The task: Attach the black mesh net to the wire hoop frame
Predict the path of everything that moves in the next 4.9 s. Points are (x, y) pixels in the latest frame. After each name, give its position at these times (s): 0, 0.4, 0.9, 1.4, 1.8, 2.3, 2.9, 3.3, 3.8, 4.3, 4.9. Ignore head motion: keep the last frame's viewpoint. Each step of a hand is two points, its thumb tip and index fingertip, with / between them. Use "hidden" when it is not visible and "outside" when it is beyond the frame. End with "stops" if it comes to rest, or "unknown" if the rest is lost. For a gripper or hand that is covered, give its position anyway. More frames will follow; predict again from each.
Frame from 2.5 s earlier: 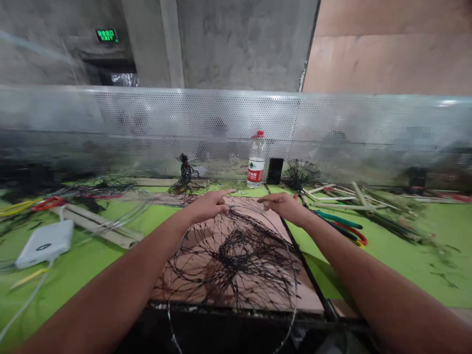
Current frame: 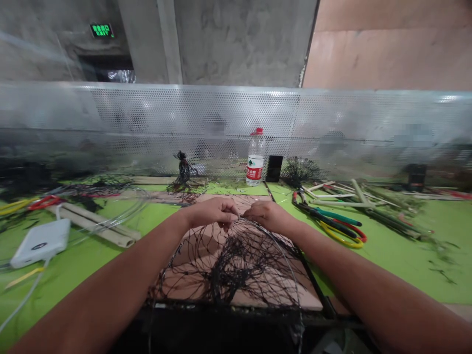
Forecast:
left hand: (239, 219)/(238, 219) (241, 217)/(232, 221) (239, 225)/(233, 227) (241, 223)/(237, 228) (239, 220)/(231, 225) (240, 222)/(234, 227) (241, 217)/(234, 224) (236, 222)/(238, 220) (237, 221)/(237, 223) (238, 225)/(240, 222) (241, 226)/(234, 230)
right hand: (249, 217)/(242, 218) (251, 214)/(247, 216) (254, 210)/(250, 210) (257, 210)/(246, 207) (246, 218)/(239, 211) (245, 220)/(238, 218) (244, 217)/(241, 217) (247, 211)/(244, 215) (247, 215)/(244, 212) (248, 205)/(247, 209) (245, 222)/(240, 220)

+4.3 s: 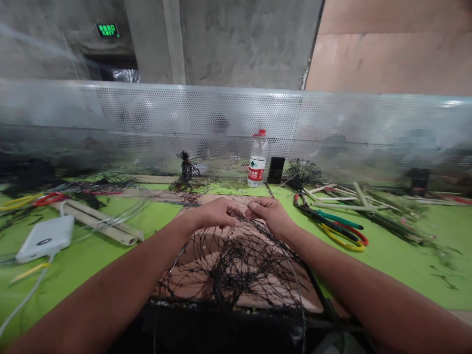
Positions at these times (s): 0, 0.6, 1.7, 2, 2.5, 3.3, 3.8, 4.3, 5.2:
silver wire hoop: (229, 296) (232, 297) (238, 294) (238, 294) (234, 295) (239, 297) (242, 296) (241, 297) (237, 296)
left hand: (240, 226)/(242, 222) (243, 226)/(236, 231) (248, 220)/(240, 226) (247, 217)/(240, 224) (247, 227)/(240, 231) (246, 226)/(239, 230) (249, 219)/(250, 225) (248, 220)/(248, 225) (244, 221)/(246, 221)
right hand: (250, 206)/(250, 209) (247, 223)/(242, 220) (248, 214)/(247, 217) (251, 221)/(244, 211) (252, 218)/(246, 219) (247, 219)/(244, 217) (250, 210)/(248, 218) (246, 215)/(240, 220) (248, 205)/(252, 217)

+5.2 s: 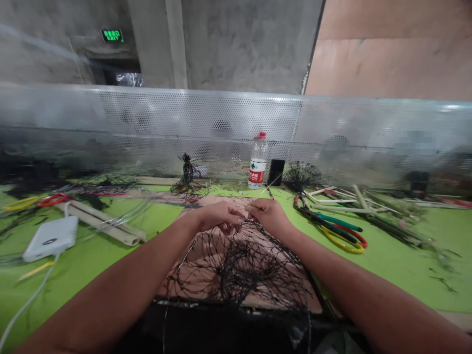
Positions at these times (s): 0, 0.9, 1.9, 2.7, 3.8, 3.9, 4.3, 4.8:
silver wire hoop: (237, 296) (236, 296) (238, 298) (243, 295) (241, 288) (239, 288) (241, 286) (245, 286)
left hand: (245, 222)/(247, 223) (245, 223)/(237, 227) (245, 227)/(239, 229) (247, 220)/(242, 223) (247, 213)/(240, 219) (247, 213)/(240, 219) (248, 211)/(241, 217) (247, 212)/(240, 214)
right hand: (248, 207)/(252, 219) (251, 222)/(242, 217) (250, 218)/(252, 224) (247, 211)/(253, 222) (252, 216)/(248, 212) (252, 215)/(248, 212) (253, 210)/(248, 208) (251, 209)/(251, 214)

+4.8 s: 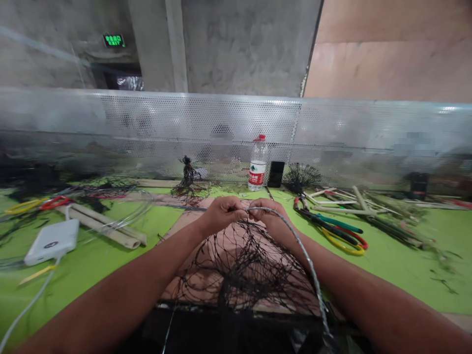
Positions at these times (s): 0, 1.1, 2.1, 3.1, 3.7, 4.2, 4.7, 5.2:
silver wire hoop: (246, 289) (238, 289) (235, 289) (249, 287) (226, 299) (231, 299) (210, 295) (198, 293)
black mesh net: (241, 272) (239, 272) (237, 272) (241, 271) (231, 273) (238, 274) (222, 261) (212, 257)
left hand: (247, 215)/(240, 216) (246, 216)/(239, 217) (245, 213)/(238, 216) (246, 211)/(242, 214) (242, 235)/(242, 233) (252, 230)/(247, 236) (239, 202)/(231, 207) (240, 205)/(232, 208)
right hand: (251, 211)/(251, 216) (257, 215)/(250, 212) (252, 217)/(250, 213) (254, 212)/(248, 211) (260, 216)/(256, 217) (262, 213)/(259, 212) (285, 183)/(284, 187) (266, 213)/(261, 203)

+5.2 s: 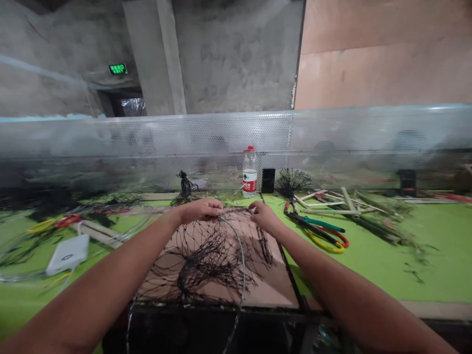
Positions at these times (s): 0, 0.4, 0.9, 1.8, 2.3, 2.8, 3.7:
silver wire hoop: (187, 291) (178, 290) (178, 301) (202, 289) (193, 296) (194, 292) (190, 291)
black mesh net: (203, 262) (211, 268) (206, 271) (217, 262) (221, 266) (219, 269) (215, 268)
left hand: (224, 214)/(218, 217) (222, 211)/(219, 214) (227, 218)/(225, 221) (229, 205)/(227, 208) (230, 223)/(224, 226) (231, 224)/(222, 228) (227, 220)/(222, 226)
right hand: (253, 219)/(249, 210) (286, 292)/(282, 286) (267, 320)/(278, 331) outside unknown

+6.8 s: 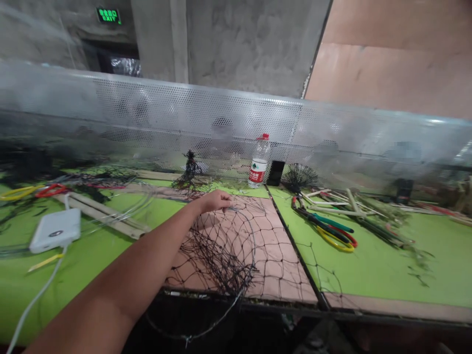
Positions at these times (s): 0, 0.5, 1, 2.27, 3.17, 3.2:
left hand: (233, 205)/(226, 210) (233, 204)/(227, 208) (235, 204)/(229, 209) (240, 210)/(243, 208) stops

